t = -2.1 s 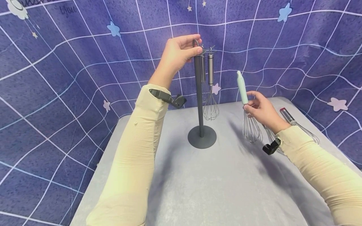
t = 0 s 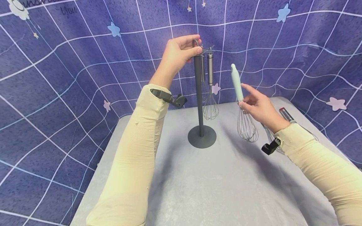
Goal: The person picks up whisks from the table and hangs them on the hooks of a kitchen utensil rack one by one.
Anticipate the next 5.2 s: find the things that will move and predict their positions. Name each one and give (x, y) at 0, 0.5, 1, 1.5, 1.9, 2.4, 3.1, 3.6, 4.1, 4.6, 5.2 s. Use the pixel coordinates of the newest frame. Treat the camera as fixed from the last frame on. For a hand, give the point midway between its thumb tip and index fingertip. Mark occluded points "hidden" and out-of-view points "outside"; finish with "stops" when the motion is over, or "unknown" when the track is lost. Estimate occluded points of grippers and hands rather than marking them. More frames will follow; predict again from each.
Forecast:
mint green handled whisk: (240, 102) (239, 100) (240, 97) (239, 94) (239, 91) (237, 90) (234, 90) (231, 90) (230, 90) (227, 90) (224, 90)
right hand: (236, 94) (235, 92) (235, 88) (235, 85) (235, 83) (234, 82) (230, 82) (227, 82) (225, 83) (222, 83) (220, 83)

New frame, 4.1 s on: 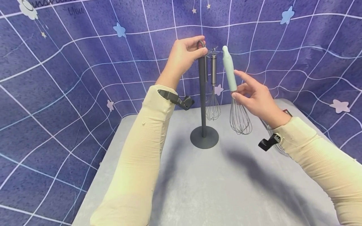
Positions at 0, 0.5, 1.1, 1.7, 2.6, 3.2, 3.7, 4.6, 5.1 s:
mint green handled whisk: (234, 91) (231, 91) (228, 90) (224, 91) (216, 91) (215, 91) stops
right hand: (229, 84) (226, 83) (224, 84) (220, 84) (214, 85) (212, 87) (211, 88) (213, 88) (229, 89)

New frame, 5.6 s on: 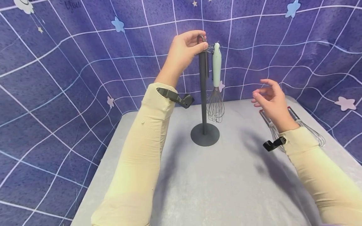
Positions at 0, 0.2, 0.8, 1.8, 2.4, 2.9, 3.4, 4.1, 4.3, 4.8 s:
right hand: (253, 87) (263, 88) (274, 98) (280, 104) (282, 105) (283, 105) (283, 105) (285, 104) (285, 103) (281, 108)

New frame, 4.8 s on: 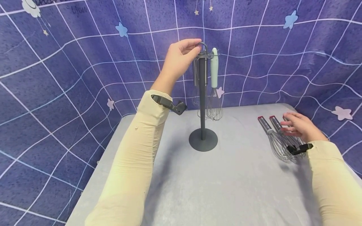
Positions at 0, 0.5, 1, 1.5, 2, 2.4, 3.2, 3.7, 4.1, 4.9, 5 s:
steel whisk with red cap: (270, 132) (270, 132) (270, 132) (270, 132) (270, 132) (268, 132) (268, 132) (269, 131) (271, 128) (272, 123) (271, 122)
right hand: (279, 115) (274, 117) (271, 118) (269, 119) (265, 123) (264, 126) (263, 127) (263, 126) (265, 123) (265, 115) (265, 114)

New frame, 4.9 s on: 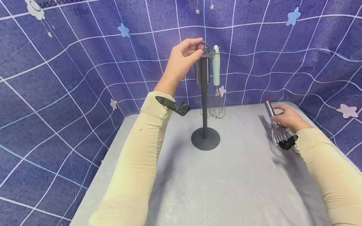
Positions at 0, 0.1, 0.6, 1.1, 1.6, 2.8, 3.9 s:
steel whisk with red cap: (274, 121) (274, 121) (274, 117) (274, 113) (273, 111) (271, 107) (268, 101)
right hand: (267, 114) (268, 113) (268, 109) (267, 105) (267, 103) (267, 98) (265, 92)

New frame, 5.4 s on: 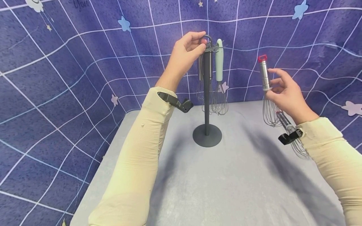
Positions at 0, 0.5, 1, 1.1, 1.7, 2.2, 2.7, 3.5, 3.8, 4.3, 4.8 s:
steel whisk with red cap: (268, 91) (266, 89) (265, 88) (264, 87) (262, 86) (259, 85) (257, 85) (254, 83) stops
right hand: (265, 81) (263, 80) (262, 78) (261, 78) (259, 76) (255, 75) (252, 75) (251, 75) stops

